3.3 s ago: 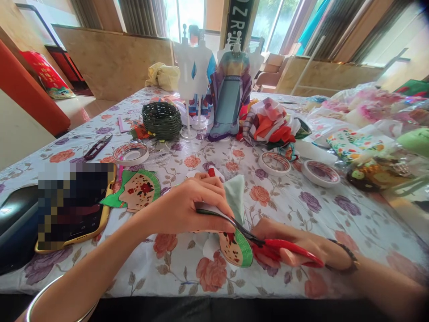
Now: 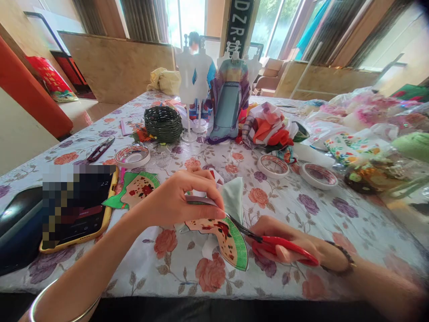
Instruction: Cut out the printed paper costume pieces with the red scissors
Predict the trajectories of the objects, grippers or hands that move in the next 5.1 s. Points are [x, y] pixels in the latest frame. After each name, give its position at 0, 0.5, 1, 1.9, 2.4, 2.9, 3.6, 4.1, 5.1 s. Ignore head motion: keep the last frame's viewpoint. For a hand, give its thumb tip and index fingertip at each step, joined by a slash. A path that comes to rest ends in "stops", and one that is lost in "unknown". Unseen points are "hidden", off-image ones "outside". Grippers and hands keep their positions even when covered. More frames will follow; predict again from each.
green-edged floral paper costume piece: [227, 235] [226, 235] [227, 235] [227, 234] [227, 236] [228, 238] [227, 238] [228, 238] [229, 245]
left hand: [225, 214]/[221, 216] [226, 214]/[222, 215] [227, 212]/[225, 216] [228, 216]/[227, 218] [228, 225]/[225, 222] [228, 226]/[225, 226] [228, 226]/[226, 225] [228, 226]/[225, 225] [233, 238]/[232, 233]
right hand: [270, 254]/[280, 257] [272, 251]/[283, 256] [273, 258]/[277, 259] [273, 251]/[280, 256] [274, 252]/[283, 261] [271, 256]/[278, 262] [274, 254]/[280, 263] [274, 255]/[287, 265] [272, 259]/[279, 264]

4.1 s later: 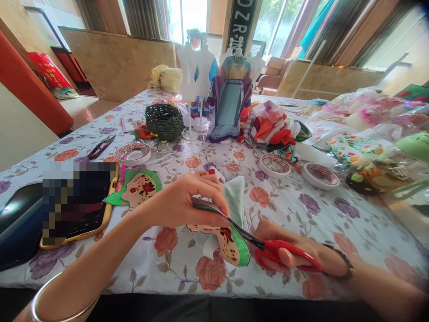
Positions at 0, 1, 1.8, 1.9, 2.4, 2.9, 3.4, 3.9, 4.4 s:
left hand: [229, 224]/[227, 224] [234, 237]/[233, 232] [233, 237]/[229, 232] [233, 237]/[229, 233] [230, 239]/[227, 235] [233, 240]/[227, 237] [225, 225]/[226, 222] [227, 227]/[228, 226] [226, 227]/[227, 226]
right hand: [276, 254]/[288, 264] [274, 258]/[280, 264] [276, 257]/[280, 261] [276, 257]/[282, 261] [274, 262]/[278, 261] [265, 254]/[275, 261] [276, 260]/[278, 259] [274, 261]/[283, 261] [273, 257]/[284, 259]

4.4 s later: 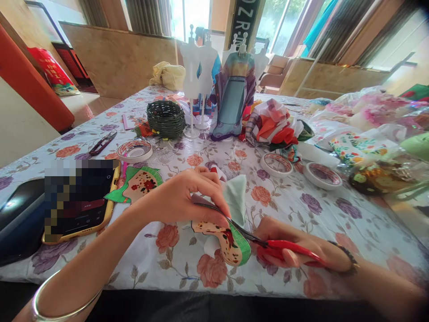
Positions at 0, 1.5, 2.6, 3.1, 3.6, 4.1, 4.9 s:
left hand: [229, 225]/[229, 224] [229, 224]/[230, 219] [229, 225]/[231, 209] [228, 213]/[229, 212] stops
right hand: [276, 255]/[286, 258] [278, 256]/[281, 261] [282, 248]/[287, 258] [283, 253]/[285, 258] [282, 251]/[284, 256] [283, 254]/[289, 260] [281, 256]/[285, 258]

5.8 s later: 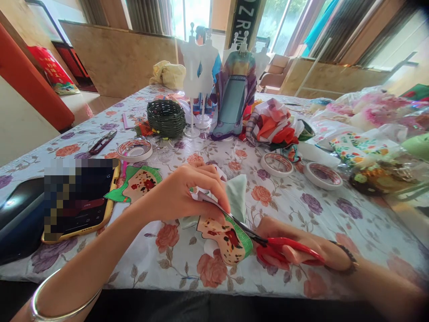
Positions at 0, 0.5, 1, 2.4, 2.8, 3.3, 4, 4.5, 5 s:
right hand: [283, 257]/[287, 263] [282, 253]/[291, 259] [281, 252]/[290, 260] [279, 253]/[289, 261] [278, 256]/[283, 258] [280, 260]/[286, 264] [281, 255]/[293, 261] [277, 251]/[292, 264] [281, 259]/[290, 263]

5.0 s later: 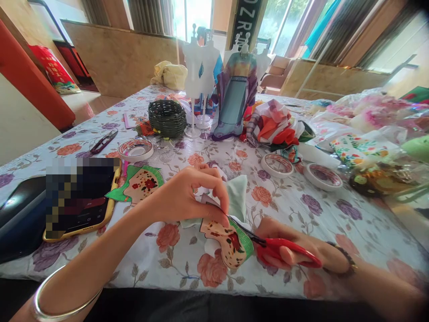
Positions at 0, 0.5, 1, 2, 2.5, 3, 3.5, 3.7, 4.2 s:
red-handled scissors: [269, 243] [271, 245] [270, 246] [270, 243] [271, 240] [272, 244] [269, 242] [269, 241] [279, 240]
green-edged floral paper costume piece: [230, 239] [229, 240] [230, 242] [230, 240] [229, 240] [229, 240] [232, 243] [233, 243] [241, 232]
left hand: [231, 223]/[224, 217] [234, 223]/[224, 218] [235, 226]/[224, 219] [235, 226]/[225, 215] [234, 226]/[226, 213] [234, 226]/[224, 213] [240, 231]/[228, 218] [242, 231]/[231, 217] [236, 210]/[233, 204]
right hand: [281, 258]/[290, 263] [280, 259]/[288, 265] [285, 265]/[289, 265] [280, 249]/[288, 269] [280, 247]/[290, 268] [284, 255]/[289, 269] [279, 250]/[285, 267] [280, 249]/[284, 267] [295, 248]/[286, 270]

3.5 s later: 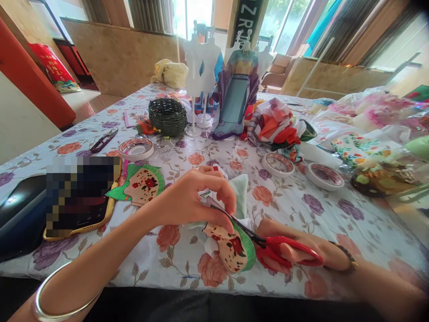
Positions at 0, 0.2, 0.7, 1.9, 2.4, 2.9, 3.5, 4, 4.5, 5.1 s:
red-handled scissors: [270, 242] [270, 241] [281, 240] [269, 235] [268, 238] [271, 242] stops
green-edged floral paper costume piece: [233, 243] [234, 243] [242, 232] [232, 227] [229, 232] stops
left hand: [242, 231]/[229, 217] [243, 231]/[232, 217] [237, 210]/[234, 204] [239, 193]/[243, 193] [245, 214]/[235, 208] [240, 215]/[234, 211] [242, 215]/[231, 212] [241, 214]/[233, 213] stops
right hand: [280, 250]/[286, 268] [281, 250]/[285, 268] [298, 249]/[287, 271] [276, 239]/[278, 265] [275, 243]/[278, 266] [282, 250]/[285, 265] [280, 253]/[286, 258] [283, 257]/[286, 265] stops

